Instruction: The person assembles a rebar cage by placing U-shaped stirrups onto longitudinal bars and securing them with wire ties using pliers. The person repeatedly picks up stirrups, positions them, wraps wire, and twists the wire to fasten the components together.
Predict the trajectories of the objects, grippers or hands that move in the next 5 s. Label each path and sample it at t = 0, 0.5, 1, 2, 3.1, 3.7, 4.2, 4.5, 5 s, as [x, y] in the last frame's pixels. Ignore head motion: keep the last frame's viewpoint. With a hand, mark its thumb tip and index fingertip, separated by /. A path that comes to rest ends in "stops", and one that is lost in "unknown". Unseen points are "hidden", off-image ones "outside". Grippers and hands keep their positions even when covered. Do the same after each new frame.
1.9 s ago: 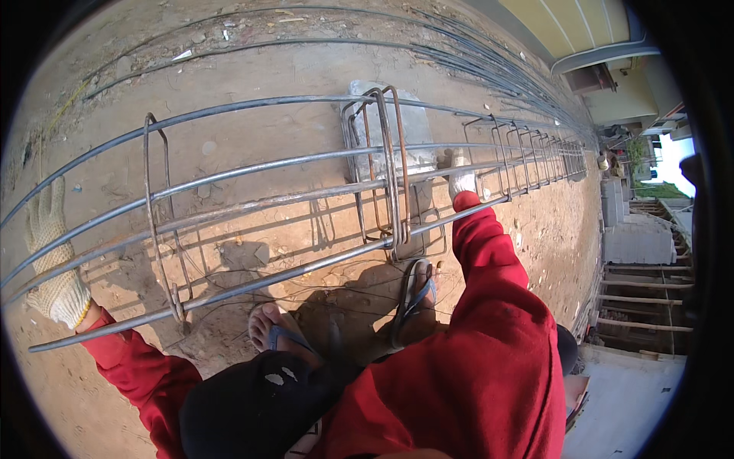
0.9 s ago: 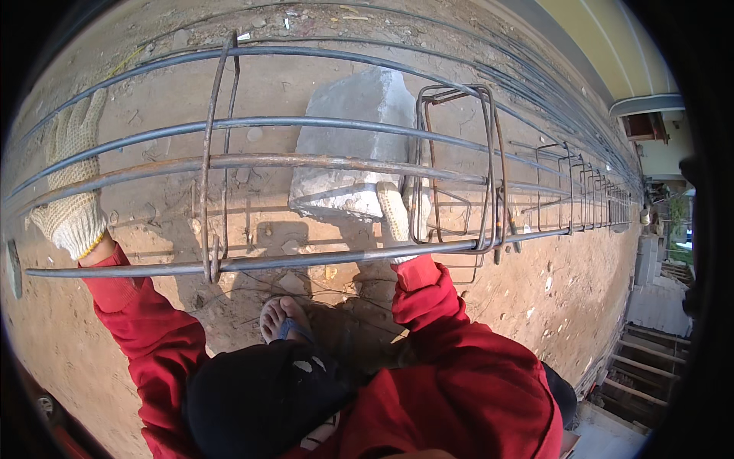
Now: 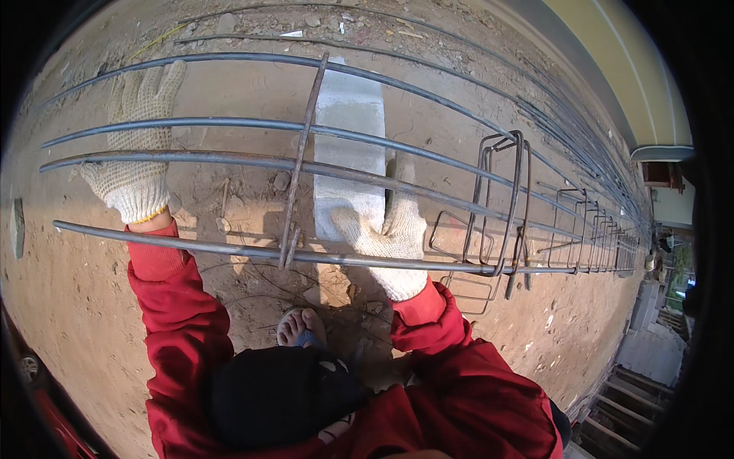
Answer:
long steel rebar cage: [487, 207] [474, 210] [489, 205] [480, 177] [504, 190] [438, 133] [438, 133] [440, 130] [479, 168]
gray concrete block: [349, 151] [320, 169] [372, 157] [341, 150] stops
left hand: [124, 135]/[102, 113] [66, 178]/[87, 135] [96, 140]/[119, 109] [120, 116]/[147, 79] [229, 307]/[209, 295] [230, 179]/[266, 189] [221, 177]/[265, 186] [218, 154]/[254, 163] [256, 188]/[255, 174]
right hand: [335, 218]/[375, 180] [349, 217]/[375, 183] [374, 219]/[388, 197] [386, 346]/[371, 319] [496, 317]/[488, 304] [403, 99]/[412, 80] [408, 80]/[415, 70] [408, 73]/[414, 66] [452, 121]/[459, 89]

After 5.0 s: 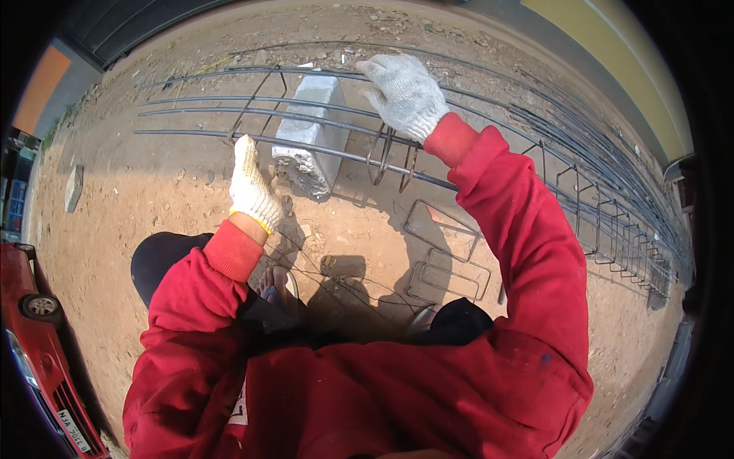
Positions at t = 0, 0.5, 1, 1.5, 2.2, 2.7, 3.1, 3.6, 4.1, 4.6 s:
long steel rebar cage: [447, 155] [477, 160] stops
pliers with orange-banded handles: [517, 255] [517, 255] [507, 260] [458, 264] [452, 274] [515, 237] [531, 207] [535, 210] stops
rusty brown rectangular stirrup: [409, 161] [409, 161] [409, 161] [409, 161] [409, 161] [409, 161] [409, 161] [410, 138] [418, 140] [427, 134]
left hand: [242, 139]/[256, 148] [382, 250]/[385, 240] [425, 286]/[418, 271] [438, 313]/[455, 287] [428, 310]/[428, 303] [458, 186]/[477, 222] [373, 197]/[370, 189] [398, 195]/[386, 176] [418, 190]/[416, 192] [413, 188]/[406, 189]
right hand: [367, 92]/[363, 68] [484, 280]/[485, 280] [506, 261]/[513, 262] [451, 275]/[442, 286] [473, 282]/[481, 257] [531, 256]/[540, 228] [540, 231]/[550, 204] stops

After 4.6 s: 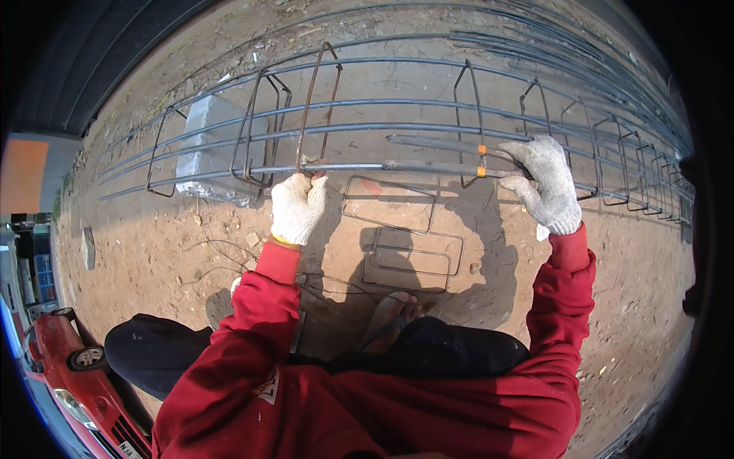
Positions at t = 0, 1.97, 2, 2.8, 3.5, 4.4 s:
pliers with orange-banded handles: [482, 161] [378, 286] [382, 276] [395, 246] stops
rusty brown rectangular stirrup: [319, 109] [391, 116] stops
thin dark tie wire: hidden [286, 278] [286, 280] [323, 281] [286, 257] [364, 241]
left hand: [324, 172]/[320, 175] [291, 239]/[283, 235] [279, 245]/[271, 244] [315, 301]/[310, 278] [215, 225]/[216, 232] [364, 242]/[369, 250]
right hand: [503, 185]/[508, 147] [403, 284]/[400, 276] [410, 274]/[406, 266] [374, 327]/[380, 323] [397, 320]/[399, 313] [421, 230]/[429, 215]

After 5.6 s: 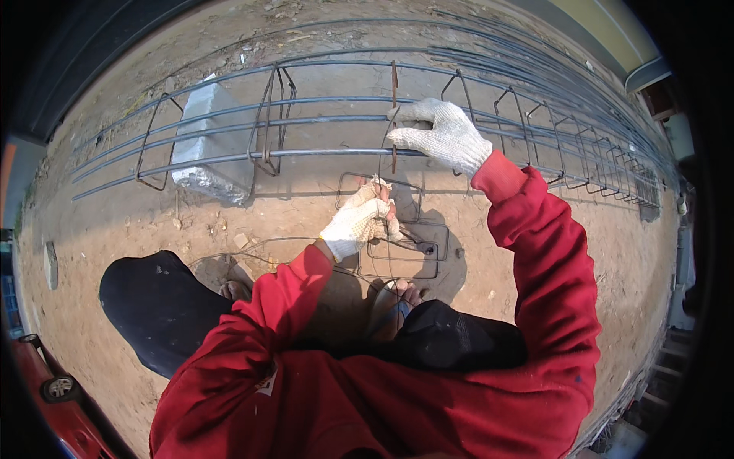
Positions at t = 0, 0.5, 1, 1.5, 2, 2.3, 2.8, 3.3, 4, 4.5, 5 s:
thin dark tie wire: [382, 189] [383, 180] [390, 170] [394, 163] [393, 164] [388, 168] [395, 166] [403, 162] stops
left hand: [384, 204]/[385, 198] [392, 196]/[392, 192] [406, 169]/[392, 166] [395, 161]/[403, 160] [394, 165]/[399, 166] [393, 168]/[394, 163] [395, 167]/[396, 170] [396, 162]/[402, 173] [404, 156]/[394, 175] [400, 166]/[404, 169] [400, 166]/[392, 174]
right hand: [398, 137]/[399, 125] [386, 133]/[393, 131] [394, 122]/[404, 123] [397, 126]/[406, 130] [392, 122]/[401, 120] [409, 181]/[394, 164] [419, 194]/[406, 171] [422, 184]/[417, 149] [403, 162]/[405, 152] [421, 148]/[421, 141] [406, 153]/[421, 157]

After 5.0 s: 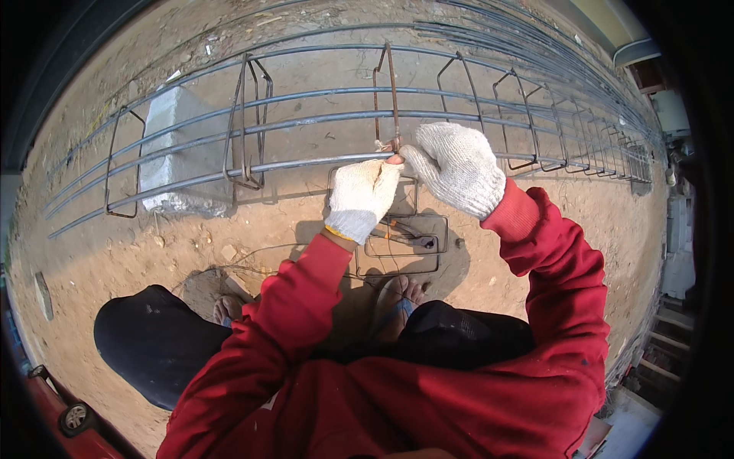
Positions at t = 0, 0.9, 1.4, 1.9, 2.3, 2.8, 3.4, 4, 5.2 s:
thin dark tie wire: [399, 158] [390, 169] [386, 167] [385, 168] [395, 170] [402, 179] [412, 154] [413, 142] hidden
left hand: [398, 164]/[388, 171] [381, 165]/[385, 176] [369, 159]/[378, 165] [370, 143]/[375, 151] [384, 147]/[394, 143] [385, 152]/[405, 140] [398, 168]/[405, 146] [379, 164]/[411, 170] [401, 184]/[396, 176]
right hand: [408, 153]/[423, 155] [395, 173]/[407, 179] [381, 180]/[393, 171] [387, 178]/[395, 169] [403, 184]/[405, 180] [398, 209]/[413, 198] [431, 136]/[443, 135] [428, 126]/[440, 123] [334, 228]/[333, 219]

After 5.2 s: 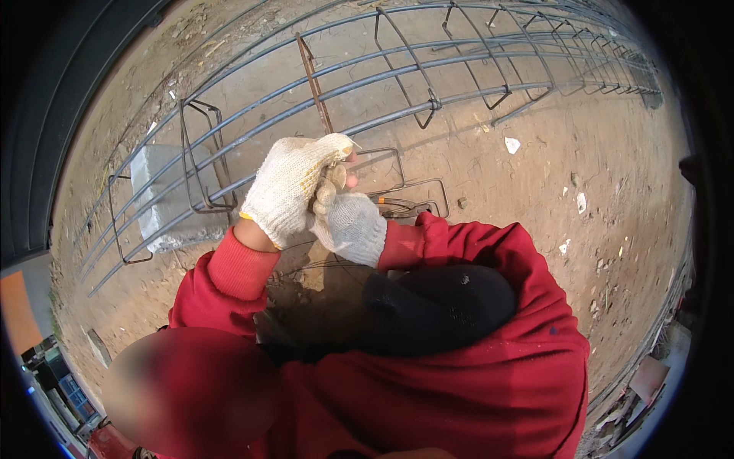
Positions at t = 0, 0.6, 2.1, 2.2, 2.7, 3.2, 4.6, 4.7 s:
pliers with orange-banded handles: [390, 208] [380, 207] [396, 237] [367, 247] [353, 233] [441, 233] [401, 191] [399, 192]
left hand: [347, 167]/[345, 159] [286, 244]/[268, 249] [459, 281]/[478, 280] [464, 298]/[477, 291] [406, 235]/[404, 219] [424, 253]/[430, 222] [415, 202]/[437, 179] [422, 207]/[446, 184]
right hand: [309, 225]/[306, 216] [391, 226]/[396, 199] [459, 242]/[425, 242] [434, 239]/[425, 254] [425, 273]/[427, 248] [505, 282]/[526, 220] [428, 230]/[441, 213] [422, 225]/[429, 211]

